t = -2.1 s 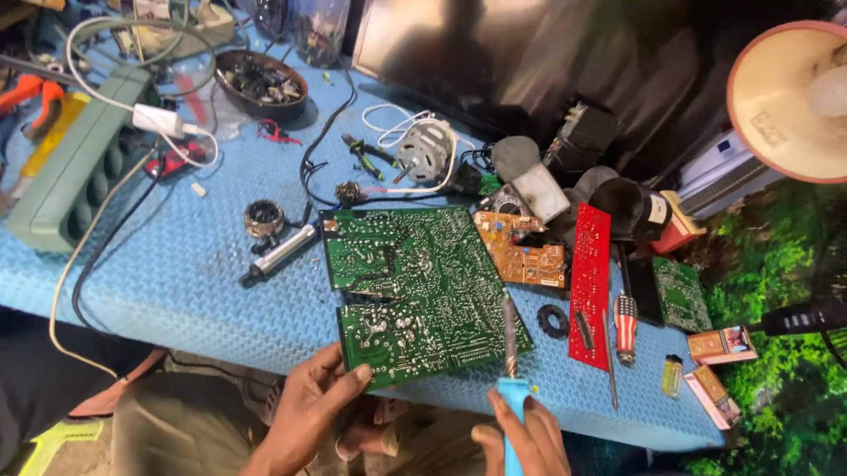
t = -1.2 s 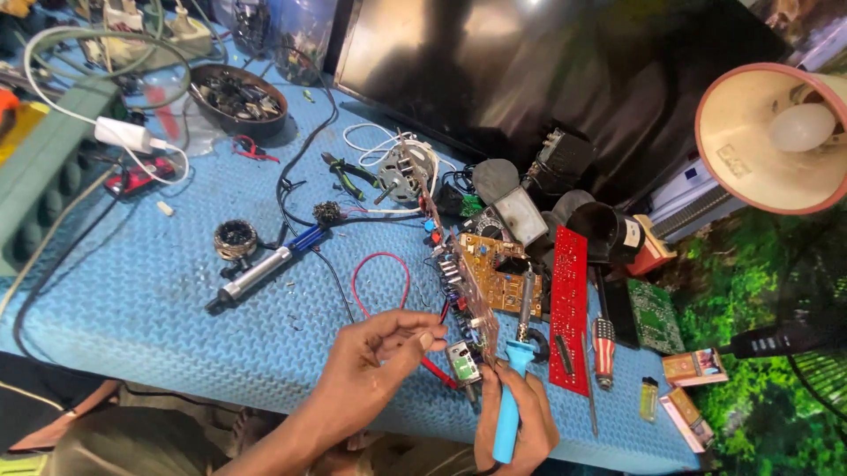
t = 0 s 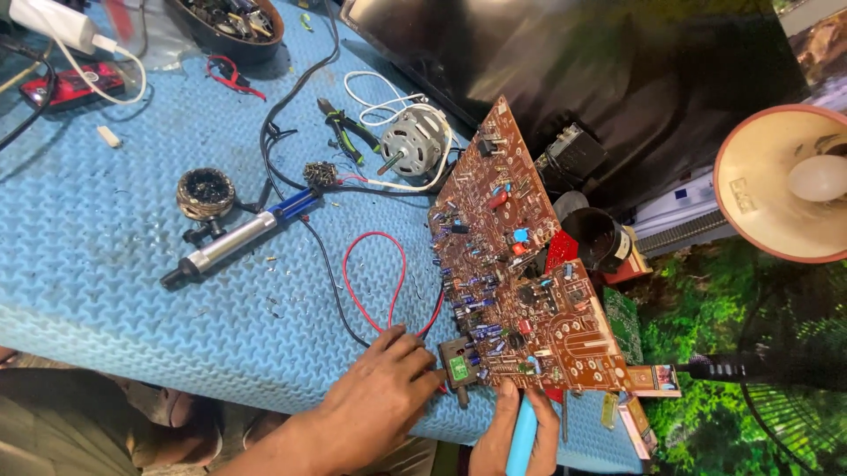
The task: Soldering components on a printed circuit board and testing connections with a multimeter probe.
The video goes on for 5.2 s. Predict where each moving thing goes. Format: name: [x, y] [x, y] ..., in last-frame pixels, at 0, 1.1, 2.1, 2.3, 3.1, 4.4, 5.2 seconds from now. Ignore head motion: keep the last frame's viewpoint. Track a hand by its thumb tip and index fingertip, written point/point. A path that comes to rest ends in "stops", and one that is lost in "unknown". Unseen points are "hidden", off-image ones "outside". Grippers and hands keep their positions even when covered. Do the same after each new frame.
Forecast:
large green and brown circuit board: [519, 264] [509, 268] [490, 264] [476, 268] [374, 304] [376, 314] [371, 297]
blue-handled soldering iron: [527, 414] [521, 414] [516, 415] [510, 423] [473, 396] [459, 405] [442, 410]
red multimeter probe with lead: [394, 323] [379, 316] [374, 314] [360, 313] [271, 313] [248, 328] [241, 316]
left hand: [428, 396]/[438, 381] [457, 352]/[478, 333] [458, 352]/[475, 330] [448, 354]/[464, 332] [347, 408]/[346, 373] [323, 430]/[322, 395] [311, 392]/[315, 398]
right hand: [506, 385]/[529, 391] [497, 392]/[521, 393] [495, 392]/[521, 394] [488, 393]/[508, 393] [435, 413]/[448, 394] [437, 421]/[438, 401] [426, 434]/[422, 412]

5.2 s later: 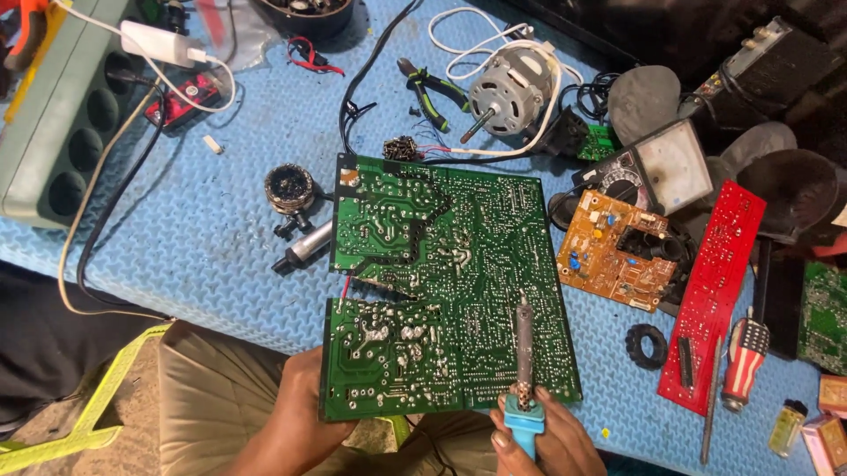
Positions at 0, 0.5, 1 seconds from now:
blue-handled soldering iron: [524, 416] [553, 436] [627, 435]
right hand: [503, 439]/[501, 413] [540, 449]/[536, 414] [610, 439]/[615, 454]

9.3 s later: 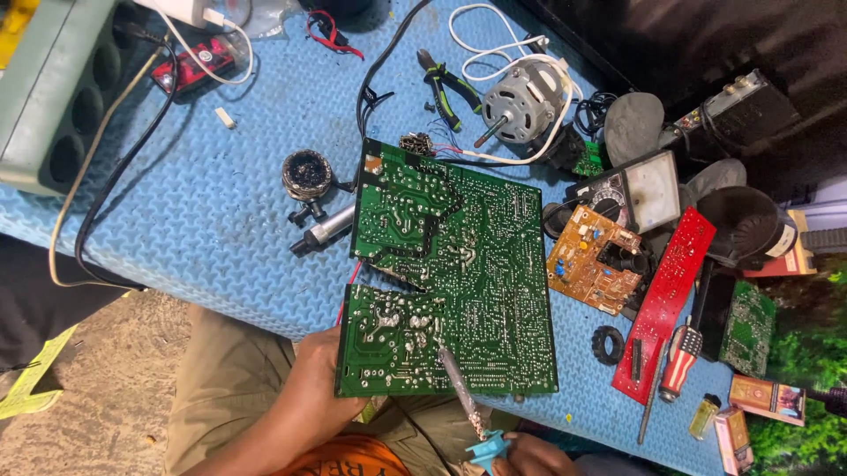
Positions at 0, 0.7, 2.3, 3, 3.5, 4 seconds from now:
blue-handled soldering iron: [487, 447] [497, 428] [495, 439] [500, 440] [503, 445] [494, 447]
red multimeter probe with lead: [355, 274] [355, 269] [342, 266] [340, 254] [340, 258] [337, 262]
left hand: [375, 375]/[382, 381] [376, 375]/[389, 373] [331, 321]/[365, 314] [360, 323]/[352, 264] [355, 322]/[358, 280] [358, 318]/[349, 285]
right hand: outside/[493, 454] [499, 458]/[509, 450] [505, 458]/[496, 440] [506, 455]/[515, 460] [514, 458]/[522, 470] [509, 454]/[502, 465]

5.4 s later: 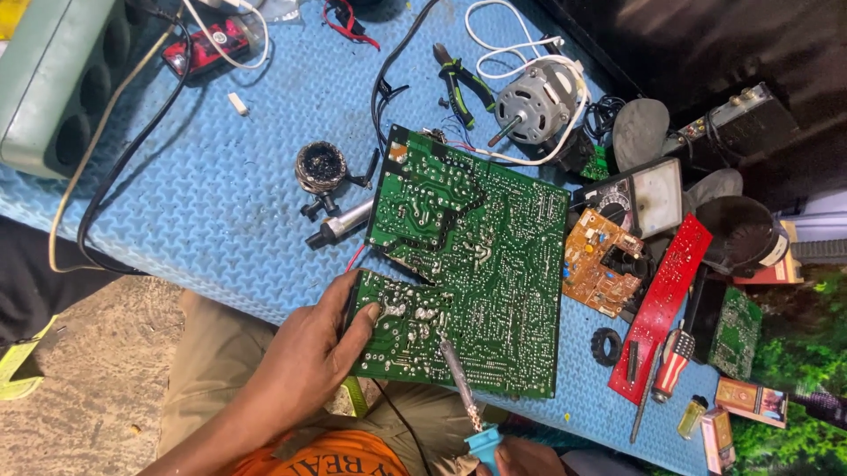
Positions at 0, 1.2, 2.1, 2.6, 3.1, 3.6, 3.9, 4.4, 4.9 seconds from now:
blue-handled soldering iron: [483, 440] [466, 442] [464, 450] [461, 451] [462, 448] [463, 450] [461, 447] [443, 441] [442, 429]
left hand: [373, 316]/[366, 276] [376, 319]/[369, 281] [375, 317]/[377, 290] [378, 318]/[376, 294] [377, 318]/[379, 295] [379, 315]/[377, 302] [377, 317]/[378, 293] [376, 317]/[377, 293] [378, 322]/[378, 303]
right hand: [498, 437]/[486, 435] [469, 448]/[470, 434] [423, 397]/[434, 386] [440, 408]/[441, 407] [472, 430]/[469, 428] [442, 420]/[452, 409] [454, 470]/[471, 455] [431, 465]/[452, 452] [434, 451]/[451, 438]

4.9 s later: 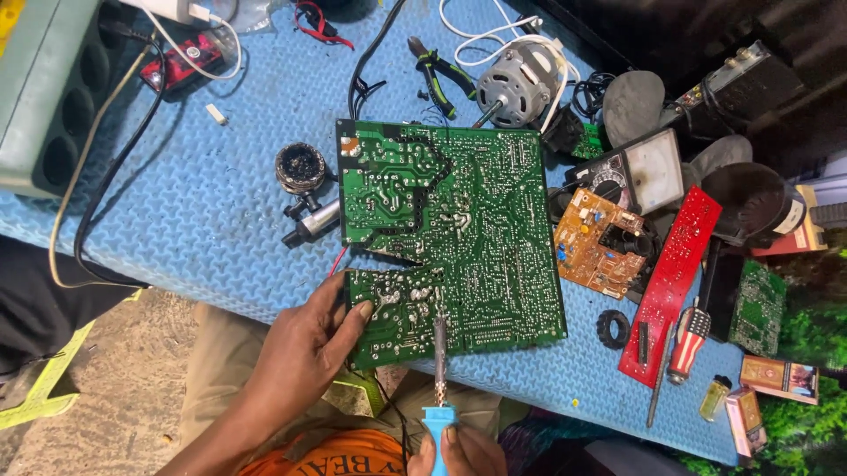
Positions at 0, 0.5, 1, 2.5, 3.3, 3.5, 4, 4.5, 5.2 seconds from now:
blue-handled soldering iron: [439, 418] [492, 421] [483, 418] stops
left hand: [365, 314]/[365, 295] [367, 315]/[362, 278] stops
right hand: [433, 439]/[448, 425] [482, 448]/[505, 429] [472, 447]/[495, 421] [480, 442]/[490, 422] [478, 446]/[500, 422] [476, 440]/[495, 416] [480, 447]/[498, 427] [484, 438]/[492, 431] [486, 441]/[495, 416]

